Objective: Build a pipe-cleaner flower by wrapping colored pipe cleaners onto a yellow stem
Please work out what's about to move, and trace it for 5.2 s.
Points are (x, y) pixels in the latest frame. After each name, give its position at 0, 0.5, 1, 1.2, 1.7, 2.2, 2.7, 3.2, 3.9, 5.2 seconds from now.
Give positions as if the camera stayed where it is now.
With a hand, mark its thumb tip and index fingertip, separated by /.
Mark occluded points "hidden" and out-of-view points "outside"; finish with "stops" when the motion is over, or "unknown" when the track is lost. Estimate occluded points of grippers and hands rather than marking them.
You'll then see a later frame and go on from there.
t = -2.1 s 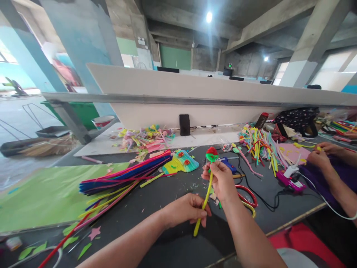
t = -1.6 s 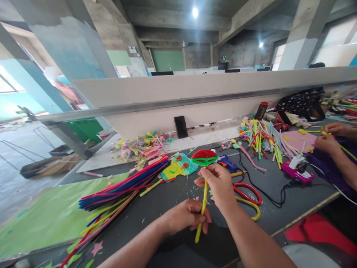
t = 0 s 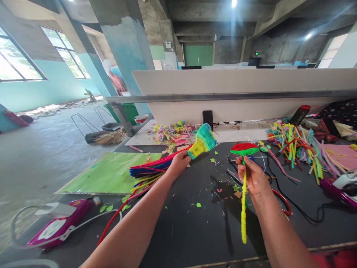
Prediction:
red and green pipe-cleaner flower with yellow stem: (244, 177) (244, 179) (243, 178) (240, 178) (241, 180) (230, 191) (226, 195) (226, 196) (215, 194) (235, 186)
teal and yellow pipe-cleaner fan: (202, 141) (203, 142) (205, 144) (207, 155) (204, 158) stops
bundle of long multicolored pipe cleaners: (157, 165) (157, 165) (157, 165) (157, 165) (157, 165) (157, 165) (157, 165) (157, 165) (157, 165) (165, 164)
left hand: (192, 158)/(194, 157) (193, 159)/(188, 159) (192, 160)/(195, 156) (191, 164)/(196, 157) (198, 170)/(200, 160) (211, 165)/(215, 162) (215, 171)/(215, 173) (215, 171)/(216, 175) (216, 174)/(215, 175) (177, 164)/(178, 161)
right hand: (244, 157)/(242, 158) (243, 158)/(241, 159) (242, 158)/(240, 159) (241, 160)/(241, 162) (244, 159)/(241, 162) (224, 171)/(221, 177) (218, 177)/(216, 183) (217, 177)/(216, 183) (213, 180)/(214, 181) (228, 165)/(228, 167)

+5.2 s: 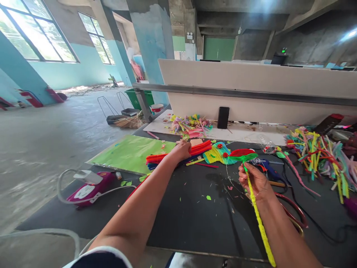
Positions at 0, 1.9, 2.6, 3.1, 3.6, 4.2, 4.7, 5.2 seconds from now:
red pipe cleaner: hidden hidden hidden hidden hidden (186, 121) (190, 135) hidden
left hand: (191, 155)/(192, 152) (185, 150)/(189, 146) (187, 160)/(189, 151) (183, 151)/(185, 150) (183, 147)/(183, 148) (177, 130)/(179, 129) (183, 143)/(183, 139) (180, 150)/(184, 139)

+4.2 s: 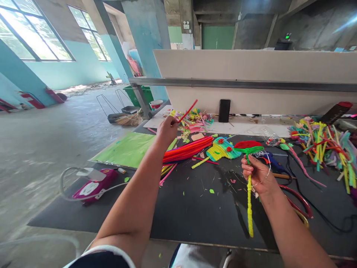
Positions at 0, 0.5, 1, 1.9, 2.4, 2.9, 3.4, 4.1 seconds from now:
red and green pipe-cleaner flower with yellow stem: (249, 177) (249, 177) (250, 178) (249, 177) (248, 177) (246, 181) (248, 180) (255, 170)
bundle of long multicolored pipe cleaners: (185, 151) (185, 151) (181, 143) (181, 149) stops
red pipe cleaner: (185, 115) (190, 130) hidden hidden hidden hidden hidden hidden
blue pipe cleaner: hidden hidden hidden (171, 95) (248, 157) (251, 160) (250, 142) (201, 131)
left hand: (177, 124)/(179, 124) (184, 138)/(184, 134) (182, 146)/(185, 134) (167, 111)/(166, 111) (228, 152)/(230, 155) (234, 160)/(236, 162) (232, 153)/(232, 153) (229, 145)/(224, 141)
right hand: (248, 157)/(247, 157) (248, 157)/(246, 158) (248, 157)/(246, 158) (248, 158)/(246, 158) (247, 159)/(244, 160) (243, 162)/(242, 164) (246, 159)/(245, 160) (263, 153)/(264, 154)

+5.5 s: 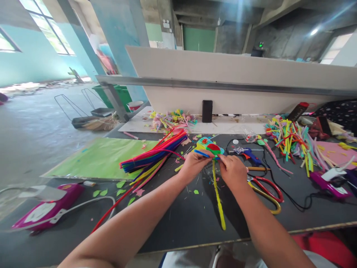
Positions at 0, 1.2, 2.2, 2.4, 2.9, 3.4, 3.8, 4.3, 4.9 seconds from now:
red and green pipe-cleaner flower with yellow stem: (215, 177) (218, 178) (210, 177) (211, 177) (215, 189) (223, 189) (220, 193) (218, 194) (215, 177)
blue pipe cleaner: (209, 156) (209, 151) (208, 161) (211, 161) (217, 173) (233, 162) (225, 165) (223, 165) (217, 156)
left hand: (214, 159)/(215, 157) (218, 160)/(217, 162) (215, 166)/(214, 161) (215, 164)/(214, 160) (221, 180)/(223, 176) (228, 183)/(232, 177) (219, 166)/(225, 170) (223, 173)/(224, 174) (208, 156)/(212, 157)
right hand: (221, 161)/(218, 157) (223, 163)/(221, 165) (221, 162)/(215, 153) (227, 156)/(226, 146) (222, 162)/(217, 157) unknown

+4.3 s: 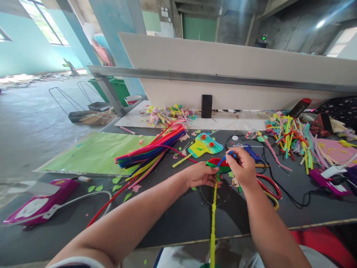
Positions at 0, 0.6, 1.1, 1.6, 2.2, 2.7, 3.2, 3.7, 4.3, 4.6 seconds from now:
red and green pipe-cleaner flower with yellow stem: (215, 191) (213, 174) (212, 176) (209, 176) (207, 180) (205, 182) (203, 183) (205, 183) (206, 182) (208, 184)
blue pipe cleaner: (221, 162) (215, 152) (212, 155) (209, 153) (209, 146) (208, 148) (206, 147) (200, 145) (202, 144) (210, 149)
left hand: (221, 170)/(222, 170) (206, 152)/(210, 154) (211, 158)/(210, 153) (204, 149)/(206, 151) (207, 149)/(205, 157) (210, 148)/(211, 153) (208, 144)/(210, 148) (201, 138)/(204, 141) (202, 141)/(205, 144) (212, 151)/(211, 155)
right hand: (228, 156)/(227, 155) (245, 145)/(247, 138) (219, 155)/(220, 148) (217, 156)/(214, 151) (214, 159)/(212, 153) (213, 161)/(210, 154) (212, 162)/(210, 153) (209, 163)/(209, 161) stops

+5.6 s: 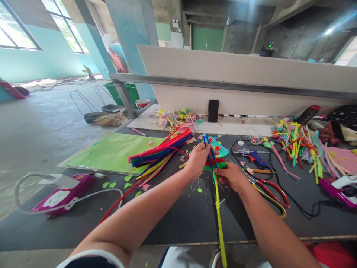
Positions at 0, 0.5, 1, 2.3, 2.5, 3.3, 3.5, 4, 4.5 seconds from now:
red and green pipe-cleaner flower with yellow stem: (216, 190) (217, 191) (219, 193) (218, 193) (218, 193) (217, 193) (218, 194) (226, 182) (222, 180)
blue pipe cleaner: (211, 152) (212, 152) (213, 155) (209, 155) (209, 156) (211, 156) (211, 156) (227, 140) (221, 141)
left hand: (213, 145)/(214, 148) (213, 145)/(214, 148) (215, 146)/(218, 144) (210, 143)/(210, 148) (210, 143)/(210, 148) (214, 144)/(214, 150) (215, 144)/(216, 150) (219, 149)/(218, 138) (222, 157)/(220, 158)
right hand: (213, 170)/(217, 170) (213, 171)/(218, 173) (214, 173)/(217, 173) (214, 171)/(219, 170) (215, 171)/(217, 169) (213, 171)/(217, 171) (213, 170)/(217, 170) (229, 158)/(233, 161) (227, 158)/(228, 159)

